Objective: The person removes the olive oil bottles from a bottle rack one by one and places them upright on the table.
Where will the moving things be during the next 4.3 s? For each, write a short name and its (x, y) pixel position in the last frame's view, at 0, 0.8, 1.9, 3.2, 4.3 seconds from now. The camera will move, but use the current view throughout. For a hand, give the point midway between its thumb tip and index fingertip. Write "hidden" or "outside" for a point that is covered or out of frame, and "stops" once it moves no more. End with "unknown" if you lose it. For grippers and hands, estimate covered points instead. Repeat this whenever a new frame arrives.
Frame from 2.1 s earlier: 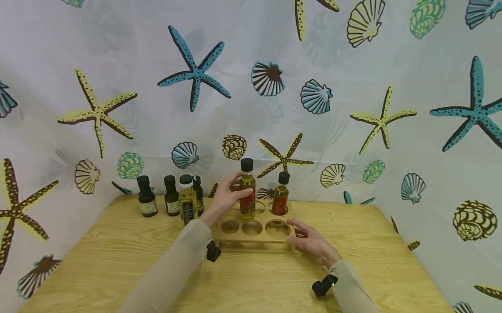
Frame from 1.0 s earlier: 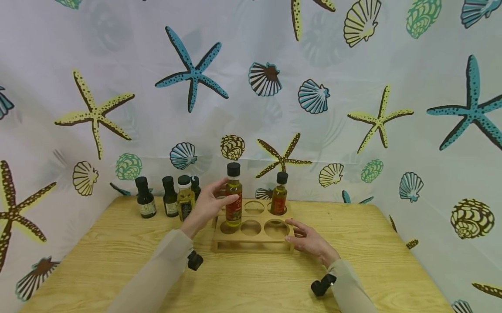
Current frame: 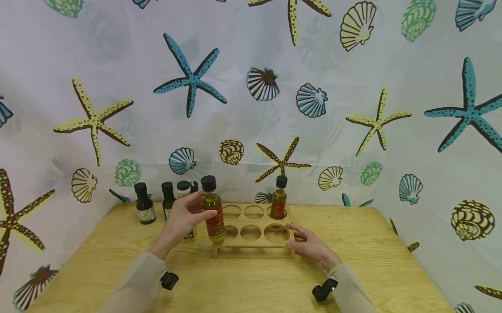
red-labeled olive oil bottle with black cap: (213, 212) (197, 218) (182, 222) (171, 224) (163, 219)
left hand: (206, 197) (191, 202) (177, 205) (166, 207) (158, 204)

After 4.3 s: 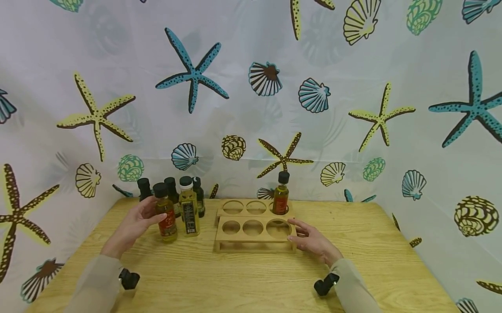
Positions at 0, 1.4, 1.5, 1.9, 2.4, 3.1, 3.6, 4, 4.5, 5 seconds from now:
left hand: (161, 200) (159, 199) (158, 199) (152, 195) (149, 191) (166, 193) (182, 196) (195, 200) (217, 203) (229, 201)

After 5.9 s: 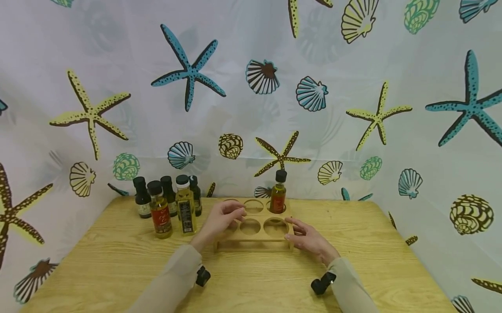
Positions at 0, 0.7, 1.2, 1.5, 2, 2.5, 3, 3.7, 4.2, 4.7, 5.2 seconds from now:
red-labeled olive oil bottle with black cap: (278, 194) (278, 194) (278, 194) (278, 194) (278, 194) (278, 194) (278, 194) (279, 194) (276, 193) (271, 188) (265, 184)
left hand: (233, 202) (238, 198) (242, 193) (244, 189) (253, 185) (260, 183) (263, 182) (266, 185) (264, 183) (258, 176) (253, 173)

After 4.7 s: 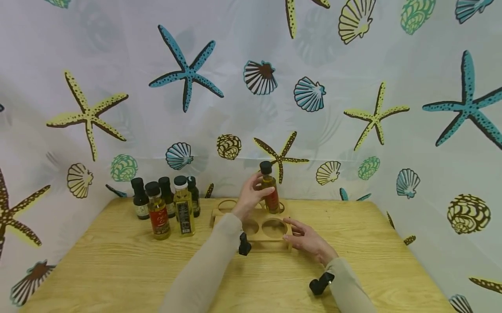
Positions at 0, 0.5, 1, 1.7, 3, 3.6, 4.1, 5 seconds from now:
red-labeled olive oil bottle with black cap: (270, 189) (263, 184) (254, 192) (240, 196) (214, 208) (200, 213) (180, 220) (148, 226)
left hand: (256, 176) (251, 173) (243, 178) (230, 181) (209, 191) (191, 194) (170, 200) (143, 205)

